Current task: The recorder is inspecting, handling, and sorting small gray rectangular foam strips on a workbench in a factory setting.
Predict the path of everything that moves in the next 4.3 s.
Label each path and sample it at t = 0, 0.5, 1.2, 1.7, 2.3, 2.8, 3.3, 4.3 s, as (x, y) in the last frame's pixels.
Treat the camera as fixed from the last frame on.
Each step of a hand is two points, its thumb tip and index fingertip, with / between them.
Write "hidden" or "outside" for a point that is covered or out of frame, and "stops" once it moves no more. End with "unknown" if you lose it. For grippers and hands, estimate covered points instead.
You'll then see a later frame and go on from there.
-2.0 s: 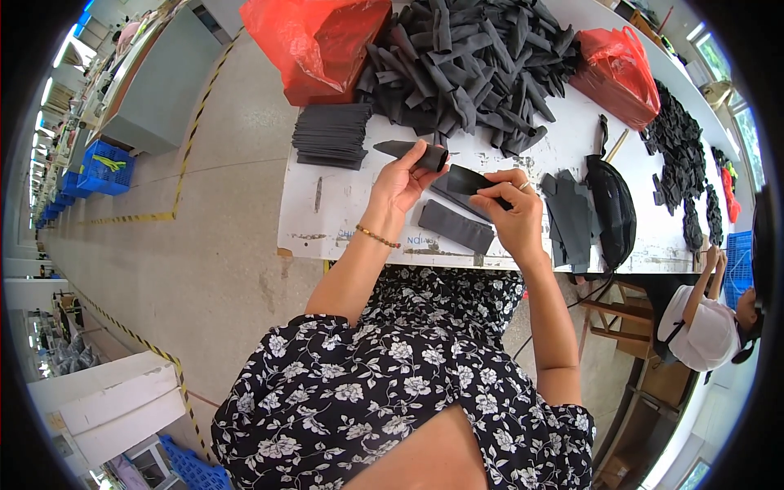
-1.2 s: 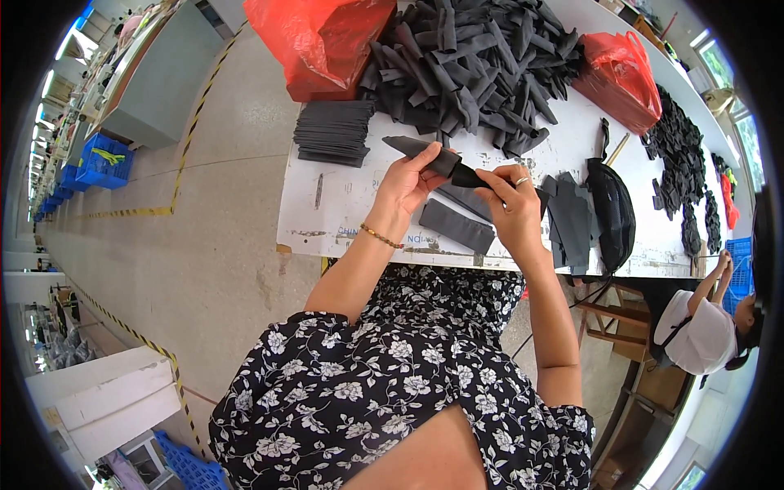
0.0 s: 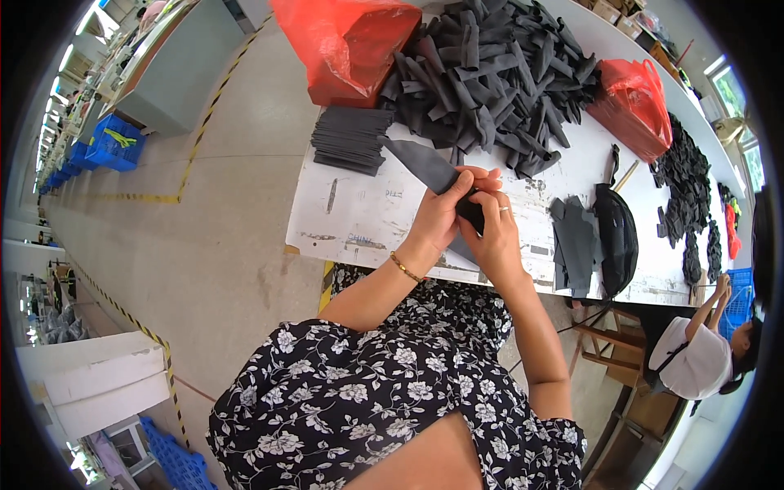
gray fabric sleeve: (431, 170) (429, 167) (437, 174) (443, 174) (437, 173) (446, 174) (452, 171) (450, 184)
left hand: (462, 169)/(480, 173) (463, 169)/(484, 172) (435, 147)/(459, 145) (442, 149)/(465, 148) (437, 149)/(458, 147) (413, 139)/(424, 135) (407, 151)/(418, 143) (409, 154)/(418, 148)
right hand: (467, 217)/(475, 201) (473, 215)/(474, 208) (484, 215)/(487, 208) (483, 215)/(485, 209) (480, 216)/(482, 208) (485, 214)/(490, 204) (507, 180)/(502, 177) (477, 215)/(481, 217)

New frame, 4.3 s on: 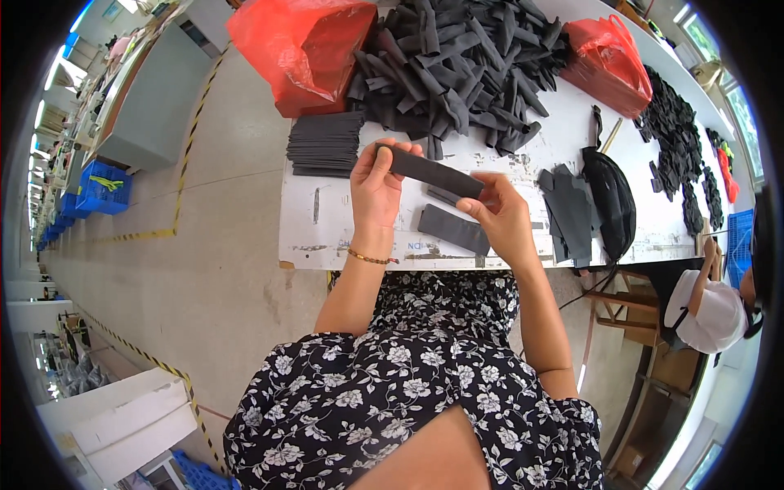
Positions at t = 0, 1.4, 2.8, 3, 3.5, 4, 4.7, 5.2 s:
gray fabric sleeve: (431, 173) (468, 205) stops
gray fabric sleeve: hidden (442, 106) (433, 175) (427, 174) (422, 164) (408, 159) (415, 161) (420, 161)
flat black insert strip: hidden (564, 204) (499, 204) (498, 203) (503, 204) (495, 210) (476, 196) (498, 189)
left hand: (383, 150)/(391, 142) (442, 111)/(439, 114) (440, 167)/(439, 153) (431, 161)/(441, 154) (440, 166)/(444, 155) (419, 154)/(422, 149) (426, 156)/(429, 150) (436, 159)/(437, 154)
right hand: (462, 200)/(467, 201) (554, 221)/(568, 211) (491, 220)/(505, 218) (491, 219)/(505, 219) (493, 218)/(507, 221) (488, 224)/(498, 192) (472, 206)/(474, 183) (482, 196)/(479, 179)

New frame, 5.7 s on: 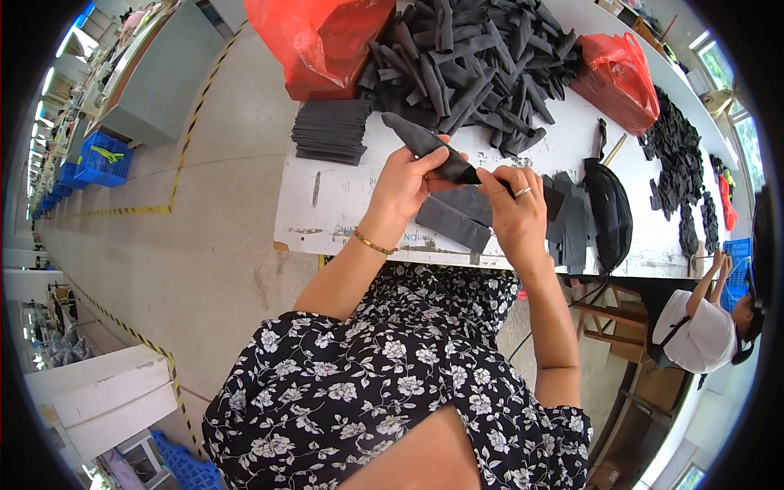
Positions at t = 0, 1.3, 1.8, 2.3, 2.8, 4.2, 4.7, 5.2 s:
gray fabric sleeve: (428, 146) (422, 142) (414, 141) (419, 153) (424, 149) (422, 146) (437, 166) (466, 181)
flat black insert strip: (502, 185) (478, 191) (464, 194) (472, 191) hidden hidden hidden hidden
left hand: (442, 148)/(445, 139) (469, 162)/(454, 130) (450, 145)/(469, 150) (448, 145)/(469, 145) (431, 129)/(453, 124) (419, 128)/(444, 119) (389, 141)/(398, 135) (432, 142)/(439, 140)
right hand: (490, 194)/(485, 172) (466, 196)/(483, 161) (459, 201)/(470, 181) (472, 203)/(479, 188) (479, 187)/(481, 181) (487, 160)/(475, 168) (484, 186)/(490, 185) (492, 193)/(496, 193)

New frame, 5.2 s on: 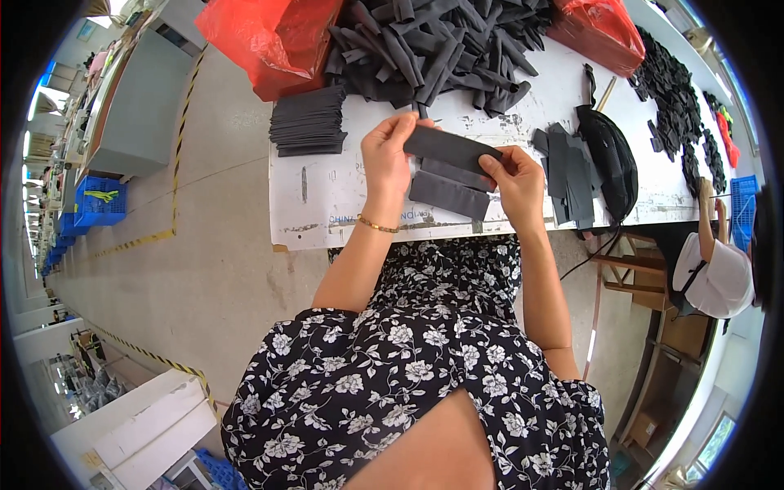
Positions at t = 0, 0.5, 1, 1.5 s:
gray fabric sleeve: (451, 149) (456, 167) stops
left hand: (409, 115)/(416, 112) (426, 154)/(420, 146) (389, 83)/(394, 91) (398, 72)/(397, 81)
right hand: (483, 157)/(487, 156) (488, 179)/(500, 183) (511, 158)/(526, 157) (545, 171)/(569, 162)

